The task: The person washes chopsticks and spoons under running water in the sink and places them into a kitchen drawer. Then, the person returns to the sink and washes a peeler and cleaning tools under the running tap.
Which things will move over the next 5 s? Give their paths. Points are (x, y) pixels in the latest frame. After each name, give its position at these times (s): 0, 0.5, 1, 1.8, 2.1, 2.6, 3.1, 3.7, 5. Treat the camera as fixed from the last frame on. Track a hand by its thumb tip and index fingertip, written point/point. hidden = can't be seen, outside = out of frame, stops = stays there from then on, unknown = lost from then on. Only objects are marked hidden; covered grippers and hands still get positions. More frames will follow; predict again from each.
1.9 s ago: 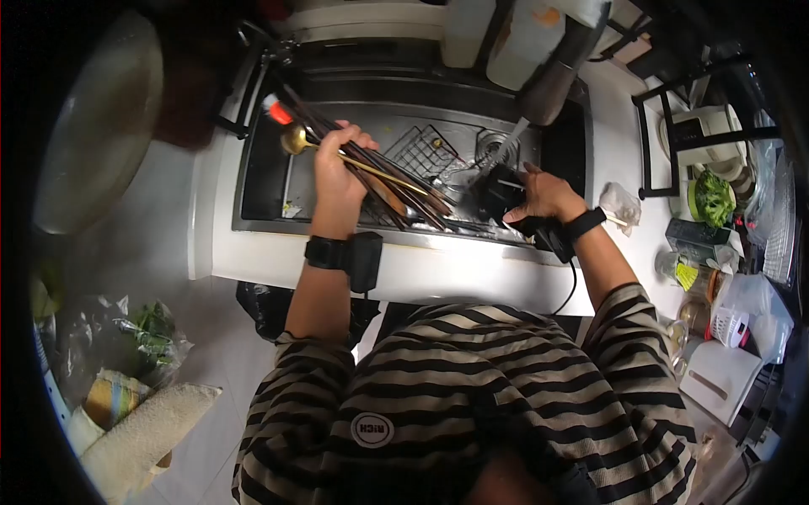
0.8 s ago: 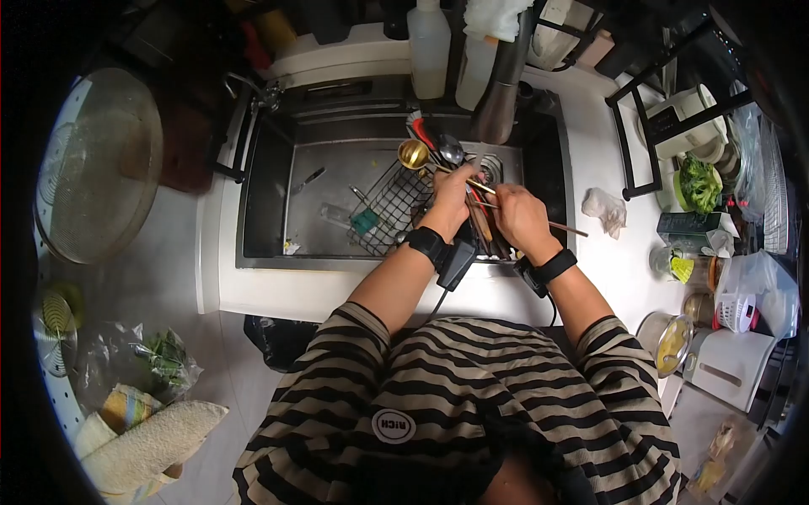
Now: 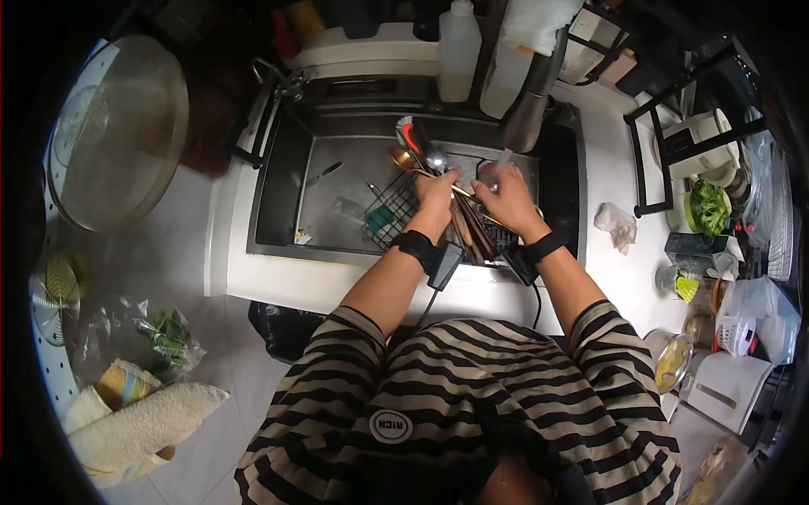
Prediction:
bundle of dark chopsticks: (458, 205) (470, 209) (472, 216) (450, 211) (457, 206) (493, 216) (465, 222) (498, 207) (497, 184)
red cleaning brush: (425, 164) (450, 167) (452, 176) (427, 181) (426, 172) (463, 158) (437, 120) hidden hidden
long gold spoon: (402, 158) (460, 137) (458, 139) (502, 137) hidden hidden hidden (460, 175) (460, 175)
silver steel spoon: (435, 159) (453, 154) (473, 148) hidden hidden (418, 239) stops
left hand: (458, 171)/(450, 171) (471, 168)/(455, 158) (479, 178)/(480, 169) (446, 166)/(446, 180) (443, 157)/(444, 167) (475, 165)/(480, 160) (472, 185)/(472, 182) (502, 171)/(503, 181) (485, 148)/(508, 148)
right hand: (473, 184)/(492, 176) (456, 159)/(475, 145) (457, 157)/(475, 142) (508, 147)/(510, 139) (487, 192)/(492, 184) (455, 155)/(470, 145) (410, 107)/(407, 91) (491, 225)/(493, 205) (488, 172)/(489, 155)

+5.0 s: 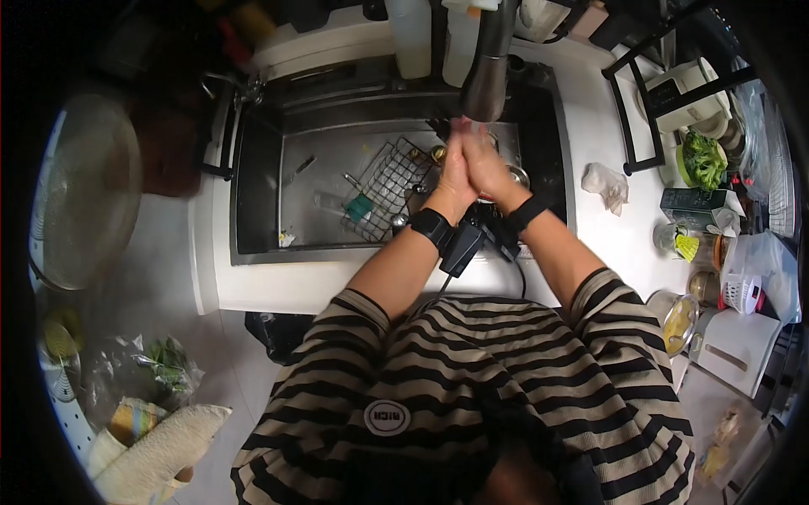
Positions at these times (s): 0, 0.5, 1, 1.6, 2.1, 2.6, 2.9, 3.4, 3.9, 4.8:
bundle of dark chopsticks: (468, 158) (491, 150) (424, 176) (359, 210) (463, 167) (437, 144) (342, 150) (285, 202) (356, 169) (462, 170)
left hand: (447, 122)/(474, 118) (441, 116)/(476, 116) (404, 133)/(409, 152) (311, 168)/(320, 181) (428, 112)/(439, 124) (398, 96)/(410, 110) (316, 119)/(324, 127) (250, 183)/(264, 190) (325, 136)/(347, 153) (361, 104)/(427, 110)
right hand: (456, 146)/(456, 128) (453, 143)/(461, 118) (463, 142)/(451, 136) (496, 157)/(502, 156) (516, 189)/(515, 196) (478, 152)/(460, 156) (464, 220)/(452, 216) (459, 243)/(456, 235) (469, 162)/(464, 173) (500, 222)/(505, 202)

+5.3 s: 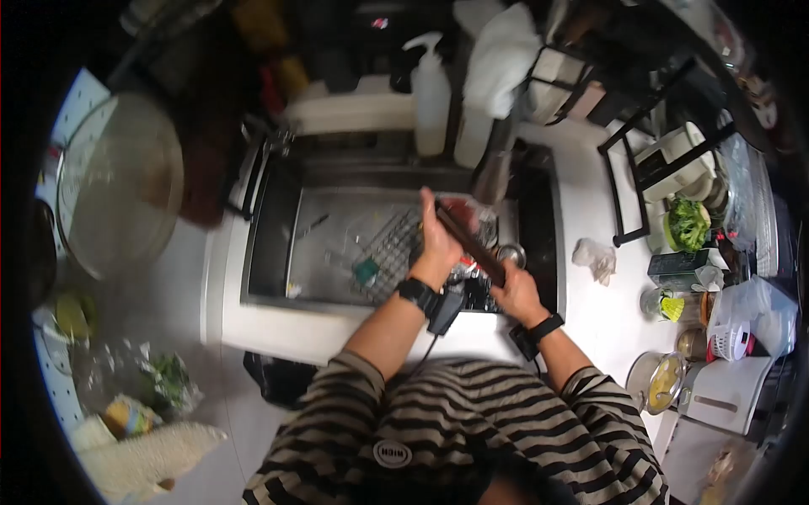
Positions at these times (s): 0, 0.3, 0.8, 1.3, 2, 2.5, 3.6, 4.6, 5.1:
bundle of dark chopsticks: (470, 245) (482, 247) (458, 241) (460, 250) (462, 245) (460, 249) (496, 231) (486, 236) (464, 234)
left hand: (426, 190)/(452, 206) (438, 168)/(450, 200) (400, 175)/(434, 202) (402, 183)/(429, 210) (483, 265)/(478, 243) (473, 270)/(451, 247) (439, 201)/(470, 191) (439, 213)/(469, 203) (425, 203)/(464, 195)
right hand: (496, 288)/(504, 269) (527, 166)/(523, 167) (499, 64)/(485, 77) (515, 87)/(493, 105) (458, 215)/(453, 219) (462, 206)/(468, 199) (439, 214)/(455, 189) (433, 222)/(443, 201) (445, 210)/(450, 187)

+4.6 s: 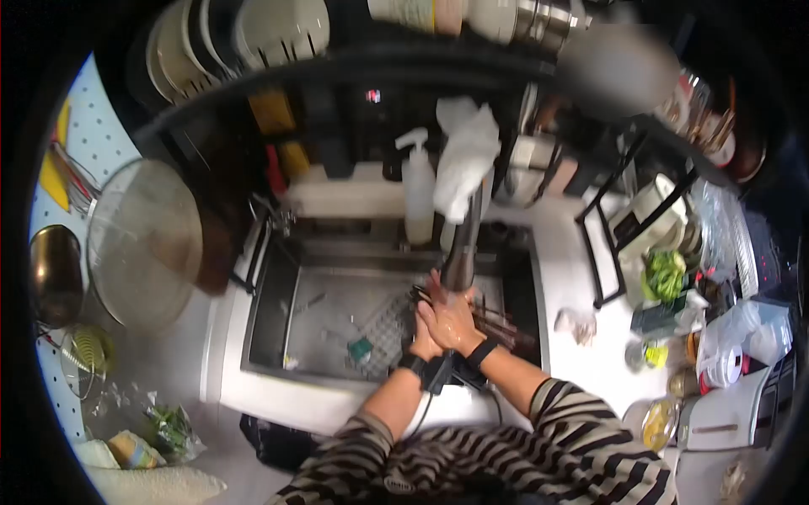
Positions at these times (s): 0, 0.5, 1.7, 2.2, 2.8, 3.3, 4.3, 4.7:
bundle of dark chopsticks: (470, 316) (450, 315) (440, 310) (439, 315) (440, 327) (431, 325) (451, 330) (449, 332)
left hand: (428, 297)/(455, 287) (415, 288)/(450, 279) (444, 286)/(454, 296) (429, 275)/(430, 298) (414, 279)/(417, 301) (397, 274)/(402, 298) (415, 269)/(419, 292) (413, 271)/(417, 294)
right hand: (422, 306)/(431, 286) (433, 294)/(437, 273) (450, 282)/(459, 275) (461, 290)/(457, 286) (473, 293)/(474, 282) (521, 311)/(524, 299) (528, 301)/(533, 283) (522, 308)/(522, 296)

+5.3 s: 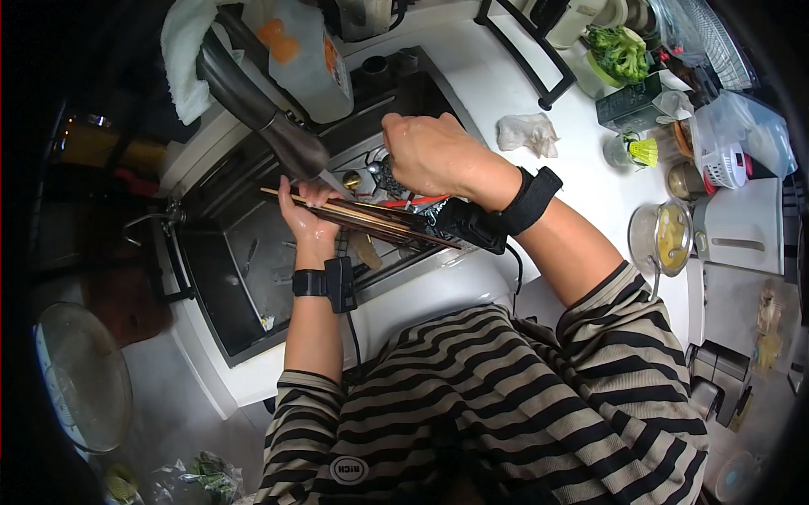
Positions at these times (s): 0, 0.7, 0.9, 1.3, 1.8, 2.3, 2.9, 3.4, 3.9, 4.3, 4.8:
bundle of dark chopsticks: (360, 218) (352, 218) (344, 212) (336, 203) (320, 193) (296, 197) (303, 194) (316, 180) (318, 176) (313, 183) (311, 180)
left hand: (280, 177)/(300, 197) (279, 177)/(299, 201) (272, 176)/(293, 199) (271, 174)/(291, 194) (279, 163)/(291, 181) (292, 176)/(301, 180) (293, 173)/(304, 177) (330, 164)/(340, 162) (331, 175)/(341, 157) (319, 178)/(341, 159) (332, 169)/(338, 160)
right hand: (402, 150)/(404, 143) (523, 80)/(524, 68) (459, 128)/(457, 123) (401, 226)/(398, 201) (372, 188)/(383, 215) (337, 177)/(345, 175) (350, 181)/(359, 197) (343, 182)/(353, 171) (335, 192)/(335, 154) (333, 208)/(332, 175) (337, 194)/(331, 163)

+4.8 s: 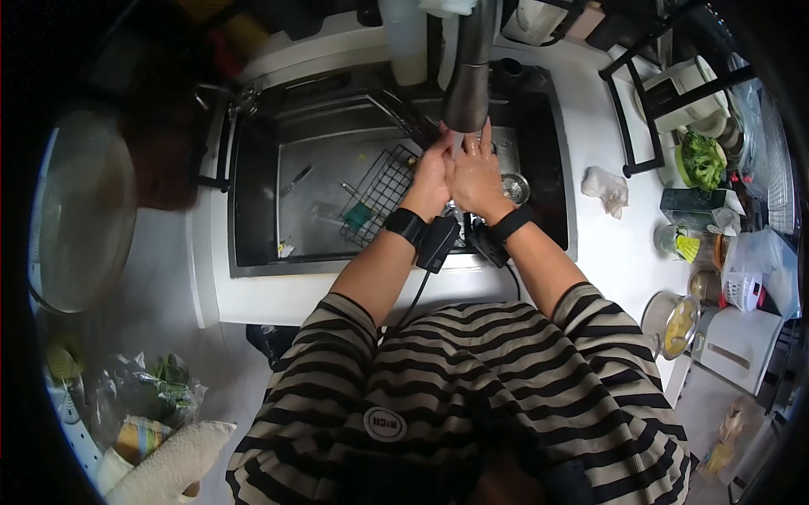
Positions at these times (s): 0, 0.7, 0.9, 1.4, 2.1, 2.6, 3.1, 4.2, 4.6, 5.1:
bundle of dark chopsticks: (427, 134) (446, 135) (440, 130) (441, 158) (466, 185) (456, 169) (453, 176) (436, 179) (427, 186) (424, 186)
pull-out faucet spray head: (466, 100) (466, 100) (466, 100) (466, 100) (466, 100) (466, 100) (466, 100) (430, 115) stops
left hand: (453, 134)/(459, 130) (473, 135)/(471, 136) (475, 148)/(473, 151) (461, 150)/(473, 162) (392, 125)/(420, 147) (404, 104)/(417, 121) (470, 141)/(464, 156) (464, 174)/(450, 174) (457, 178)/(444, 178) (449, 163)/(445, 165)
right hand: (448, 158)/(453, 129) (476, 167)/(459, 167) (475, 163)/(461, 169) (487, 212)/(492, 181) (511, 232)/(517, 209) (483, 214)/(483, 198) (468, 172)/(474, 138) (442, 110)/(418, 88) (439, 109)/(421, 89) (433, 110)/(417, 89)

